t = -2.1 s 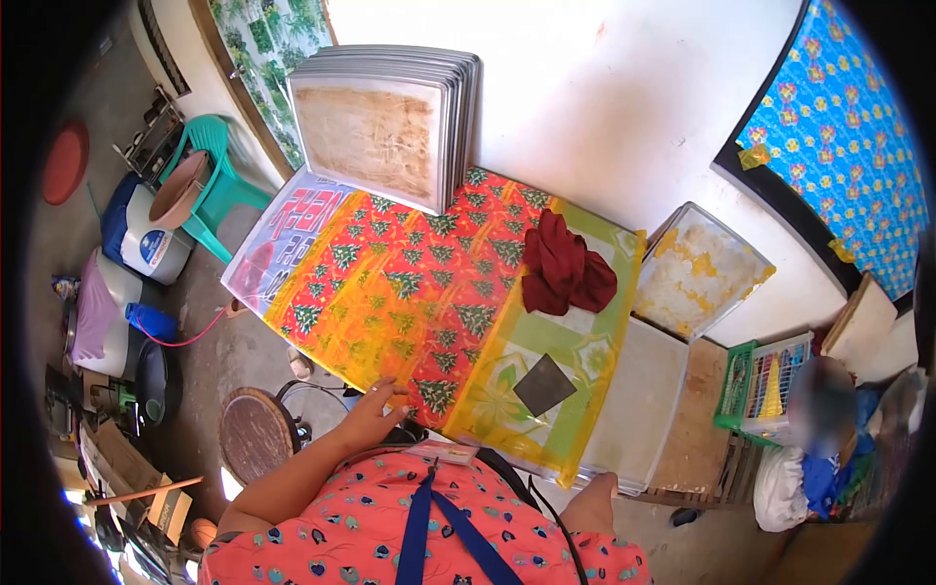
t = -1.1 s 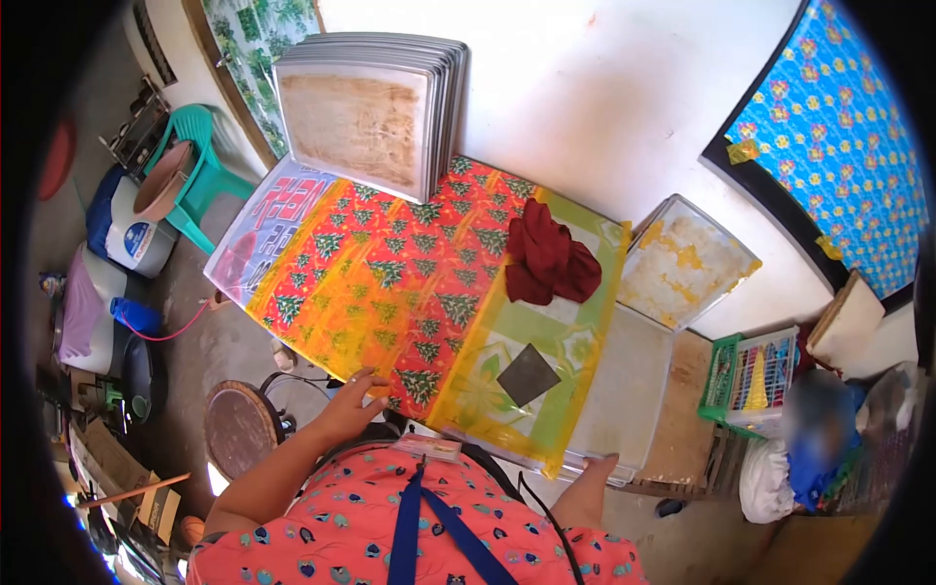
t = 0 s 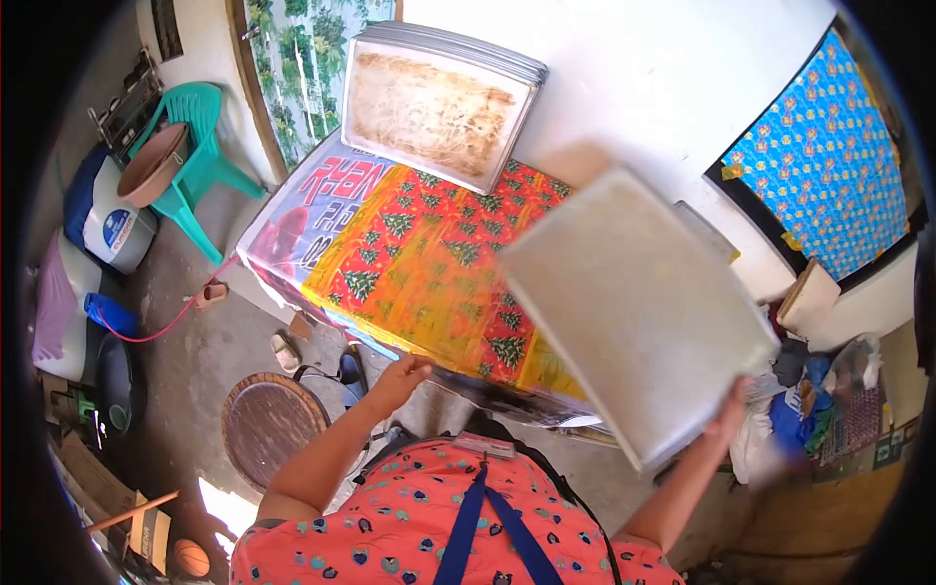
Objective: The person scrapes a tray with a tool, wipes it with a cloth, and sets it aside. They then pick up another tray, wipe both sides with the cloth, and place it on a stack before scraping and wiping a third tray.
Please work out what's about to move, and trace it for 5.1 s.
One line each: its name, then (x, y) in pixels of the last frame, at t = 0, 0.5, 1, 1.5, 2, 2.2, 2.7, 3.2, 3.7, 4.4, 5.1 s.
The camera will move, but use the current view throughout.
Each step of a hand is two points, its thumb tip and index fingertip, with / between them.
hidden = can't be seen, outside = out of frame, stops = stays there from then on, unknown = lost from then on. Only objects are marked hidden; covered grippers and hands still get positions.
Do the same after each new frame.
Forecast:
metal baking tray: (636, 310) (455, 291) (446, 289) stops
dark square scraper: (595, 335) (595, 335) (589, 337) (568, 353) (511, 336) (529, 331) (472, 344) (444, 327) (501, 351) (495, 320) (555, 308)
left hand: (429, 370)/(432, 362) (415, 350)/(422, 350) (455, 376)/(428, 354) (507, 373)/(500, 340) (481, 358)/(477, 359) (475, 361)/(466, 356) (455, 372)/(442, 360) (455, 375)/(444, 362) (456, 377)/(446, 361) (473, 381)/(461, 346) (469, 388)/(465, 357)
right hand: (748, 377)/(726, 361) (559, 286)/(544, 293) (591, 346)/(610, 320) (569, 348)/(571, 338) (539, 346)/(528, 326) (534, 347)/(525, 333) (495, 346)/(471, 347) (461, 328)/(434, 327) (522, 355)/(496, 353) (515, 321)/(490, 320) (568, 312)/(544, 313)

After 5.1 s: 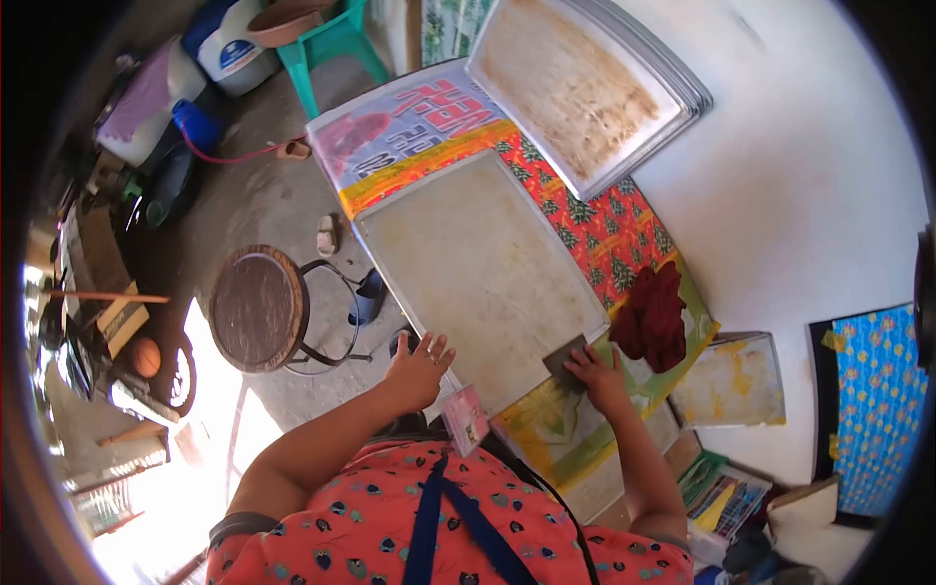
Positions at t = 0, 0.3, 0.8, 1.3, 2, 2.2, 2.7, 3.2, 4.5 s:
metal baking tray: (477, 278) (478, 268) (476, 263) (474, 265) (472, 266) (471, 266) (469, 266) (474, 271) (460, 258)
dark square scraper: (570, 363) (534, 293) (565, 308) (527, 245) (537, 269) (528, 248) (550, 314) (502, 271) (493, 220)
left hand: (431, 384)/(449, 352) (434, 385)/(448, 349) (433, 385)/(449, 350) (441, 392)/(449, 350) (409, 295)/(430, 242) unknown
right hand: (582, 373)/(559, 358) (558, 309)/(532, 293) (585, 324)/(561, 304) (550, 261)/(523, 241) (563, 289)/(534, 269) (552, 264)/(524, 245) (570, 330)/(546, 313) (524, 287)/(499, 268) (464, 247)/(478, 225)

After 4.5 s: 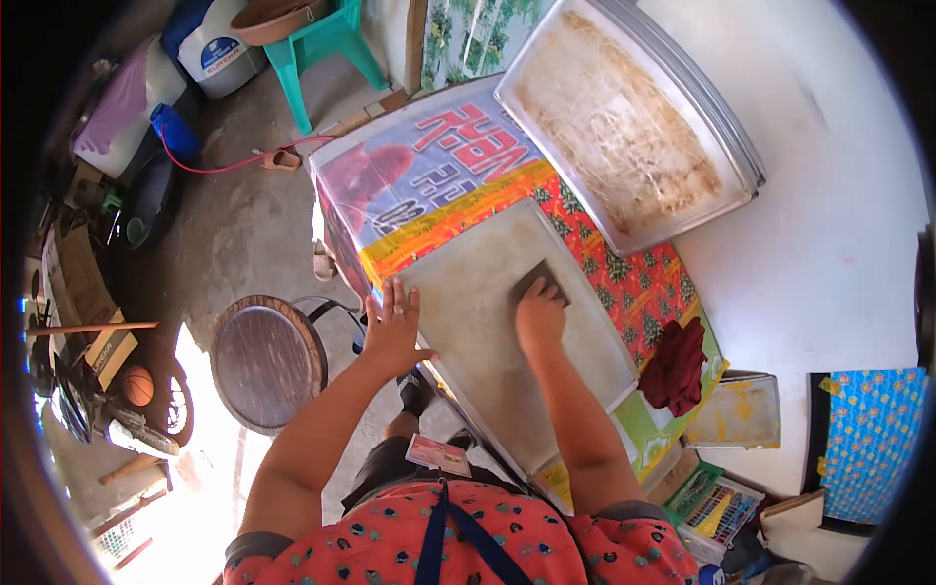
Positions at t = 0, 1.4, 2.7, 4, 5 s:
metal baking tray: (507, 333) (506, 317) (534, 365) (496, 307) (526, 344)
dark square scraper: (538, 288) (524, 232) (556, 434) (490, 291) (455, 386)
left hand: (435, 357)/(412, 288) (433, 360)/(413, 293) (434, 359)/(416, 291) (381, 311)/(387, 268) (394, 319)/(410, 274)
right hand: (508, 317)/(522, 292) (511, 245)/(524, 229) (544, 438)/(553, 417) (484, 309)/(495, 284) (457, 399)/(462, 374)

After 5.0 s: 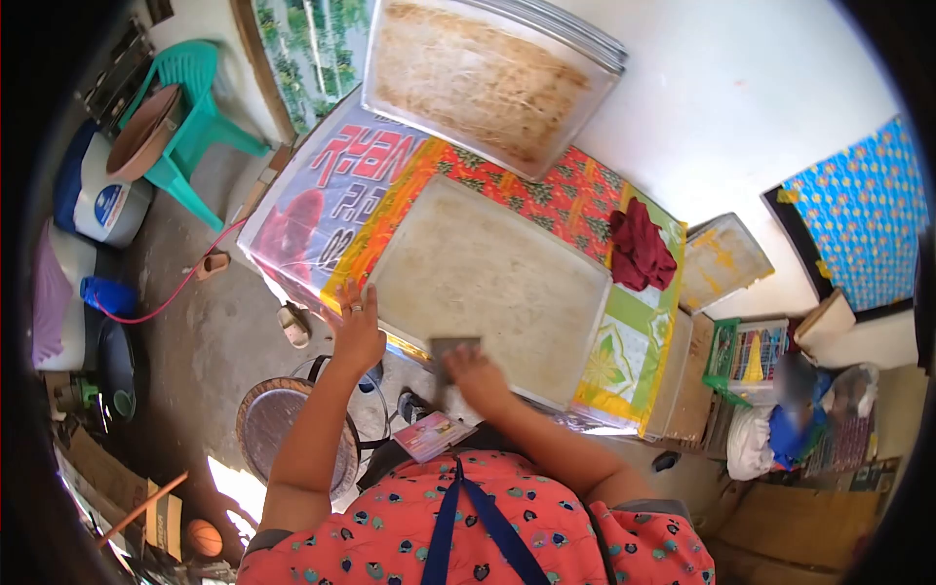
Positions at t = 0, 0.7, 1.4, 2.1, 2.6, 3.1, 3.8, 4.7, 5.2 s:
metal baking tray: (490, 290) (641, 343) (614, 327) (467, 297) (516, 335) (506, 330) (678, 452) (678, 452) (479, 266)
dark square scraper: (455, 360) (637, 382) stops
dark red cloth: (641, 247) (641, 247) (604, 275) (424, 217) (448, 345) (433, 355) (388, 424) (420, 297) (480, 313)
left hand: (375, 333)/(368, 289) (500, 349)/(502, 320) (478, 367)/(467, 375) (475, 364)/(471, 367) (486, 378)/(481, 379) (498, 378)/(491, 368) (371, 463)/(360, 451) (368, 418)/(339, 390) (468, 387)/(448, 355)
right hand: (464, 371)/(457, 348) (648, 357)/(653, 337) (631, 279)/(642, 256) (397, 232)/(407, 196) (449, 333)/(422, 319) (452, 371)/(436, 348) (472, 453)/(452, 433) (485, 312)/(487, 260) (449, 340)/(437, 300)

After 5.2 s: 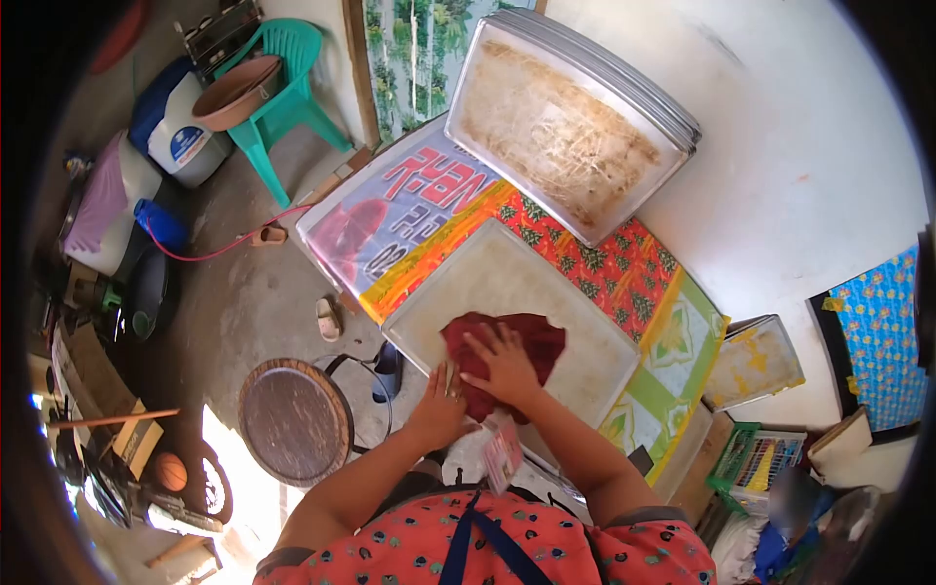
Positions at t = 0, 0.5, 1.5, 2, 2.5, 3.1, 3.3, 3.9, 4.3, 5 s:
metal baking tray: (512, 314) (510, 337) (529, 364) (554, 389) (527, 380) (521, 353) (516, 337) (522, 345) (514, 342) (523, 370)
dark red cloth: (505, 360) (502, 257) (586, 500) (544, 348) (598, 391) (457, 260) (451, 280) (509, 274) (575, 327) (438, 360)
left hand: (471, 426)/(462, 391) (473, 414)/(481, 379) (477, 421)/(481, 382) (465, 402)/(441, 344) (444, 410)/(442, 348) (457, 410)/(442, 350) (457, 411)/(441, 350) (456, 412)/(442, 348) (457, 408)/(442, 347) (433, 313)/(434, 285)
right hand: (467, 376)/(467, 336) (487, 231)/(500, 218) (578, 481)/(562, 480) (533, 355)/(572, 323) (597, 390)/(621, 366) (461, 258)/(479, 229) (451, 293)/(469, 269) (520, 280)/(535, 272) (562, 324)/(593, 315) (421, 342)/(422, 308)

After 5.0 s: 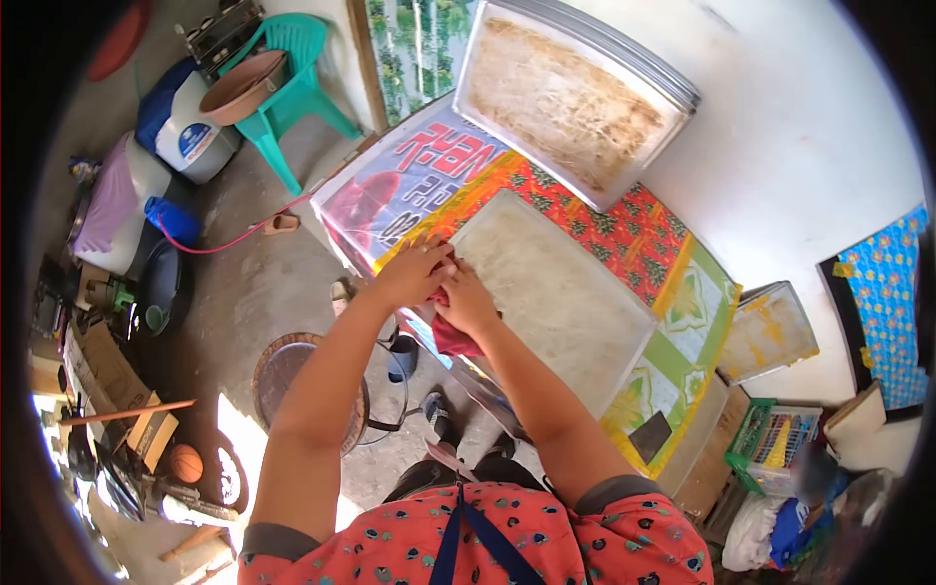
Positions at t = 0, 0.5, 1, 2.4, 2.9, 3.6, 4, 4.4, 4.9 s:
metal baking tray: (538, 304) (526, 296) (544, 297) (555, 308) (670, 360) (689, 466) (524, 579) (590, 496) (422, 528)
dark red cloth: (453, 322) (566, 394) (473, 224) (638, 407) (762, 371) (571, 486) (766, 241) (856, 339) (844, 146)
left hand: (448, 270)/(448, 245) (449, 277)/(471, 249) (453, 279)/(472, 248) (416, 333)/(448, 320) (613, 223)/(615, 249) outside unknown
right hand: (436, 304)/(436, 270) (572, 404)/(585, 373) (471, 236)/(478, 205) (657, 400)/(646, 394) (784, 353)/(774, 342) (533, 521)/(575, 488) (772, 221)/(770, 195) unknown

